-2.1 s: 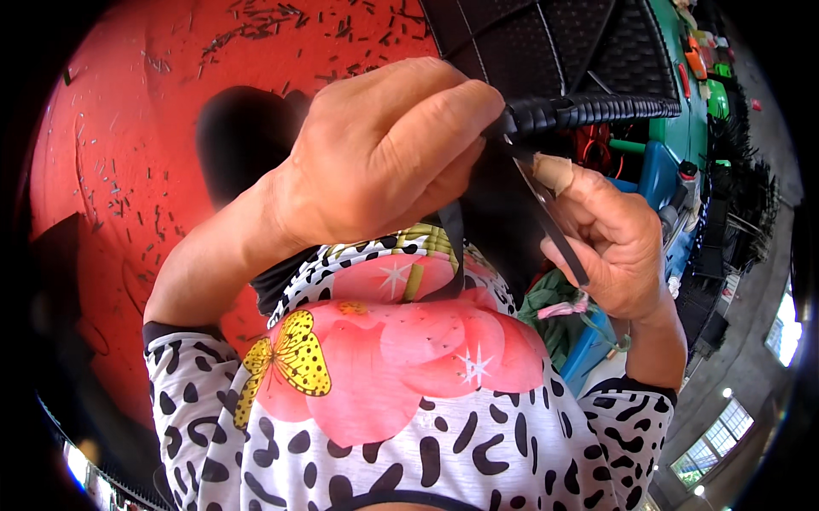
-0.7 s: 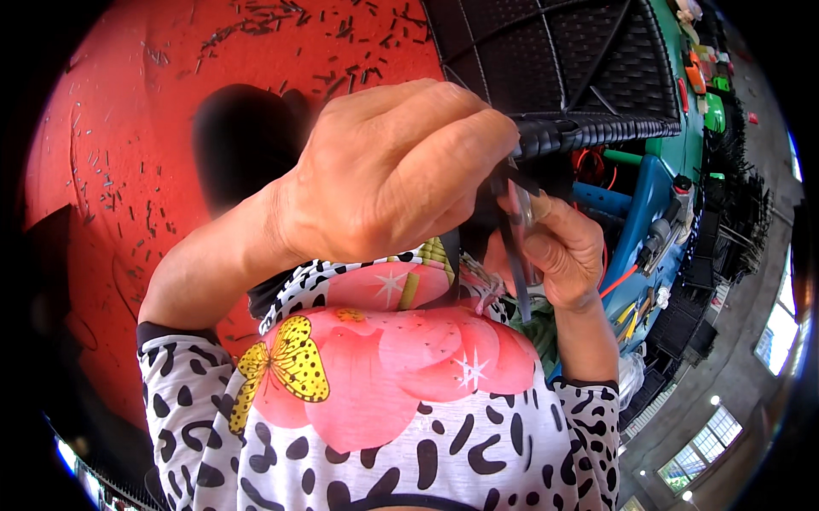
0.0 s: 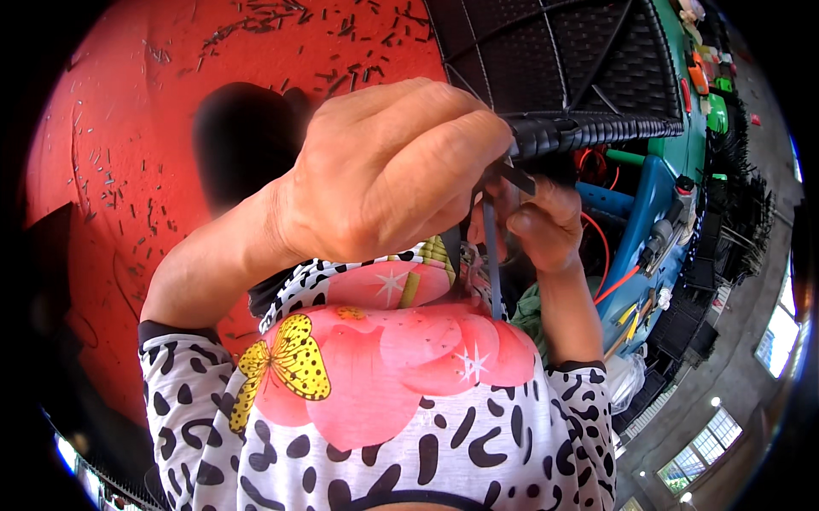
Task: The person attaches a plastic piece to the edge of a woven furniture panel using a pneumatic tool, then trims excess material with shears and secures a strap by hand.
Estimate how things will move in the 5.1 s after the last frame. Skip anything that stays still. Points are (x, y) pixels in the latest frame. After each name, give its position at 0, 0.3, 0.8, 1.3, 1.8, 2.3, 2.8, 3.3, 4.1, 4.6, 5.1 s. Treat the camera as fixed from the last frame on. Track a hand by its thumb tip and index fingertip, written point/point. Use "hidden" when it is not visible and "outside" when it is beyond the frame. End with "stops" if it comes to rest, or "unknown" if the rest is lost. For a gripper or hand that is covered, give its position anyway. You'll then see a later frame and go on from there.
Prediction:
pointed metal weaving tool: (507, 198) (509, 199) (553, 217) (561, 198) (535, 189) (514, 183) (542, 178) (519, 224) (508, 186) (492, 205) (526, 214)
black plastic rattan strip: (491, 249) (504, 254) (535, 210) (542, 178) (538, 176) (534, 174) (530, 172) (500, 184) (488, 173) (473, 183) (514, 221)
left hand: (455, 136)/(500, 113) (457, 137)/(495, 116) (469, 131)/(510, 95) (476, 122)/(533, 98) (469, 123)/(524, 99) (463, 95)/(528, 67) (445, 93)/(506, 43) (409, 87)/(486, 51) (424, 100)/(495, 76) (412, 97)/(488, 61) (431, 137)/(453, 101)
right hand: (518, 219)/(484, 178) (521, 233)/(493, 178) (543, 213)/(545, 156) (547, 212)/(542, 153) (527, 208)/(522, 137) (503, 196)/(510, 131) (533, 166)/(505, 109) (525, 192)/(483, 167) (519, 178)/(497, 134) (499, 185)/(459, 162) (524, 195)/(486, 164)

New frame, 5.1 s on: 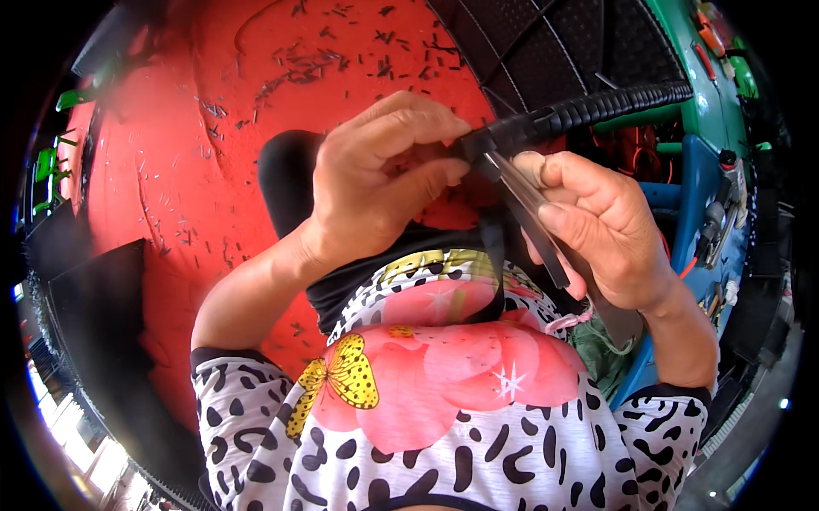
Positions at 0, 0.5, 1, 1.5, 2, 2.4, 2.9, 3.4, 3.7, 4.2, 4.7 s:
pointed metal weaving tool: (548, 224) (576, 230) (618, 182) (605, 159) (584, 147) (581, 139) (611, 144) (640, 172) (638, 169) (641, 180) (657, 167)
black plastic rattan strip: (535, 233) (561, 247) (634, 243) stops
left hand: (450, 165)/(460, 128) (479, 179)/(492, 141) (489, 191)/(506, 152) (498, 199)/(509, 162) (475, 183)/(499, 162) (496, 174)/(517, 145) (513, 186)/(505, 144) (535, 206)/(524, 156) (538, 214)/(525, 161) (538, 210)/(521, 162) (522, 183)/(513, 149)
right hand: (542, 205)/(503, 181) (570, 225)/(543, 181) (658, 186)/(633, 159) (648, 163)/(623, 128) (626, 157)/(595, 115) (612, 136)/(583, 116) (637, 137)/(611, 115) (661, 162)/(636, 133) (661, 166)/(634, 136) (663, 176)/(640, 152) (642, 180)/(615, 149)

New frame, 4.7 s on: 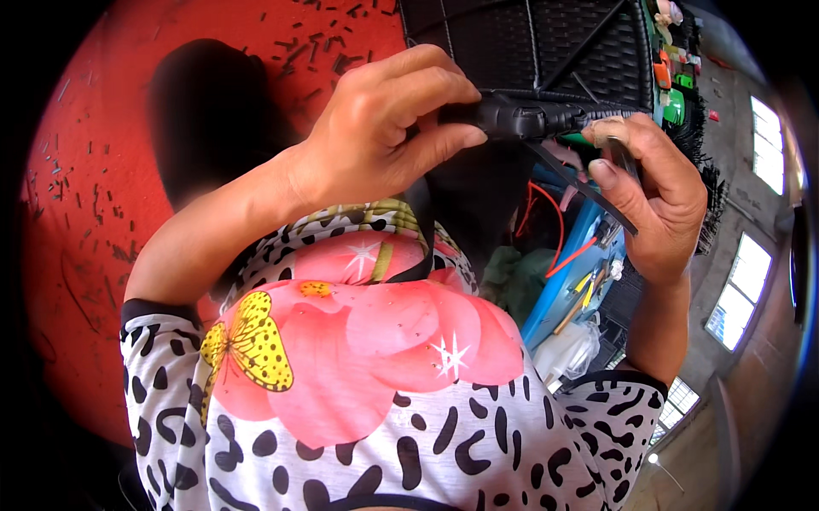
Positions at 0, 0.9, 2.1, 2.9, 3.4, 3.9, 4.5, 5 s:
pointed metal weaving tool: (619, 153) (570, 100) (558, 77) (579, 137) (585, 152) (581, 123) (561, 102) (548, 109)
black plastic rattan strip: (582, 187) (542, 143) (508, 83) (536, 128) (530, 139) (542, 149) stops
left hand: (470, 131)/(473, 94) (464, 89)/(485, 65) (479, 82)/(490, 58) (454, 78)/(474, 58) (442, 91)/(467, 72) (455, 104)/(483, 80) (472, 120)/(499, 100) (473, 129)/(513, 116)
right hand: (597, 159)/(586, 125) (516, 102)/(519, 61) (508, 92)/(503, 66) (521, 118)/(524, 85) (536, 133)/(517, 103) (578, 120)/(573, 91) (559, 109)/(605, 102) (573, 117)/(608, 106)

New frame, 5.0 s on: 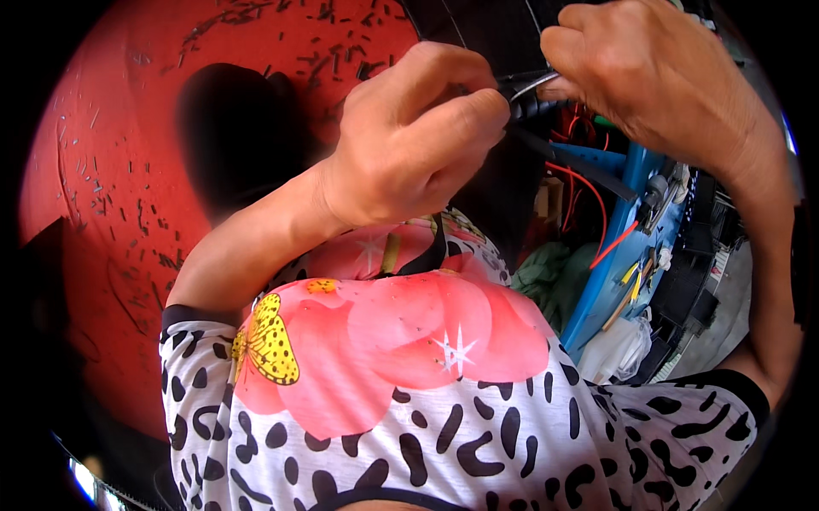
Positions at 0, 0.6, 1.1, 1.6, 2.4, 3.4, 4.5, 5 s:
pointed metal weaving tool: (548, 79) (577, 55) (564, 48) (579, 85) (561, 99) (542, 106) (499, 53) hidden
left hand: (472, 113)/(502, 90) (465, 108)/(477, 73) (470, 128)/(483, 93) (484, 148)/(486, 84) (497, 172)/(503, 109) (491, 138)/(511, 80) (448, 56)/(487, 49) (491, 18)/(530, 31)
right hand: (576, 83)/(611, 65) (575, 71)/(595, 47) (601, 59)/(563, 11) (597, 44)/(571, 17) (545, 63)/(530, 40) (535, 76)/(543, 51) (511, 33)/(524, 17) (523, 2)/outside

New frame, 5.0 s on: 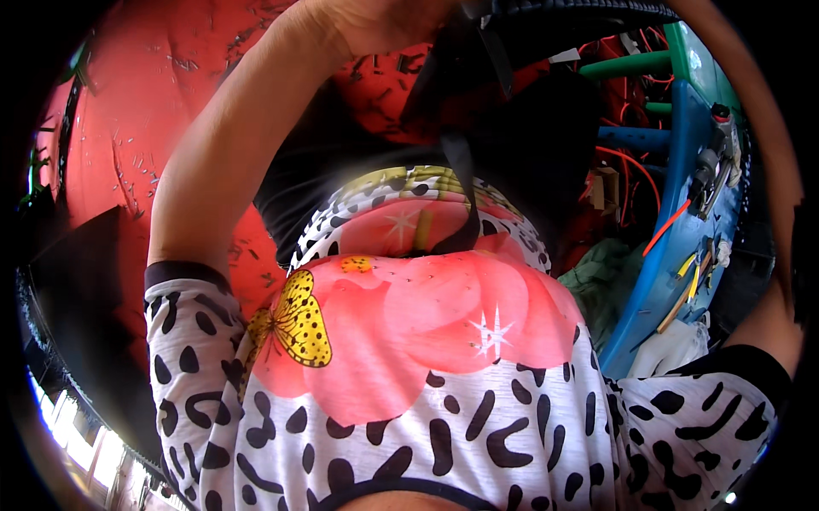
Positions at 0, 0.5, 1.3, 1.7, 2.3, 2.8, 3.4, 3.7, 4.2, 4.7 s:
pointed metal weaving tool: hidden hidden (507, 66) (474, 108) (481, 114) (482, 117) (485, 110) (496, 109) (502, 111) (511, 123)
black plastic rattan strip: (496, 57) (496, 57) (441, 41) (453, 52) (466, 58) (469, 60) (466, 53) (472, 49) (485, 50) (495, 65)
left hand: outside (375, 14)/(443, 42) (394, 7)/(418, 25) (412, 6)/(447, 30) (428, 10)/(462, 26) (428, 12)/(462, 28) (430, 8)/(465, 21) (436, 8)/(467, 20) (438, 19)/(475, 36) (451, 32)/(479, 43)
right hand: outside outside (426, 47)/(424, 25) (467, 56)/(454, 37) (464, 58)/(470, 65) (474, 53)/(477, 57) (473, 49)/(479, 59) (470, 40)/(472, 54) (473, 46)/(480, 54) (486, 65)/(490, 65)

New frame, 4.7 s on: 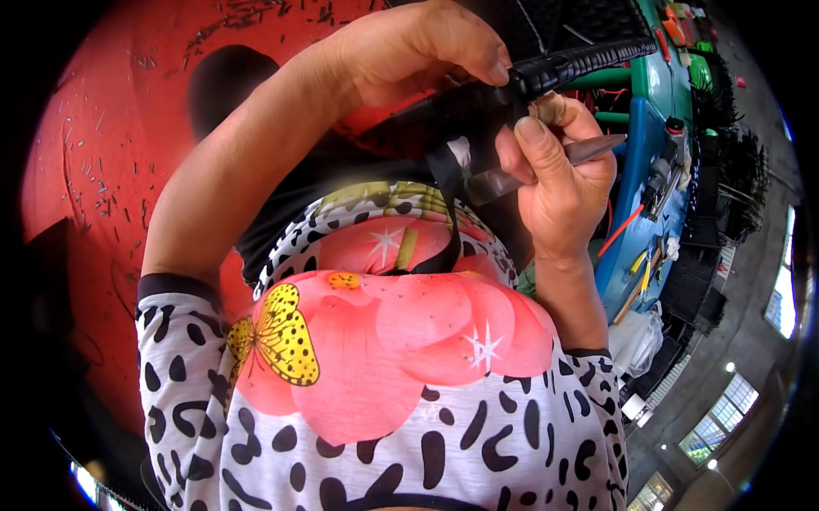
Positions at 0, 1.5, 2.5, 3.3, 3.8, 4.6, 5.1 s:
pointed metal weaving tool: (537, 165) (630, 188) (600, 104) (647, 98) (605, 113) (614, 198) (611, 199)
black plastic rattan strip: (522, 110) (593, 143) stops
left hand: (491, 74)/(506, 85) (496, 101)/(503, 102) (511, 130)/(518, 119) (537, 140)/(531, 128) (528, 147)/(527, 137) (534, 184)/(531, 173) (544, 194)/(539, 145)
right hand: (524, 112)/(522, 111) (627, 199)/(609, 153) (619, 66)/(676, 97) (662, 112)/(671, 112) (644, 109)/(652, 101) (667, 204)/(664, 174) (631, 215)/(640, 170)

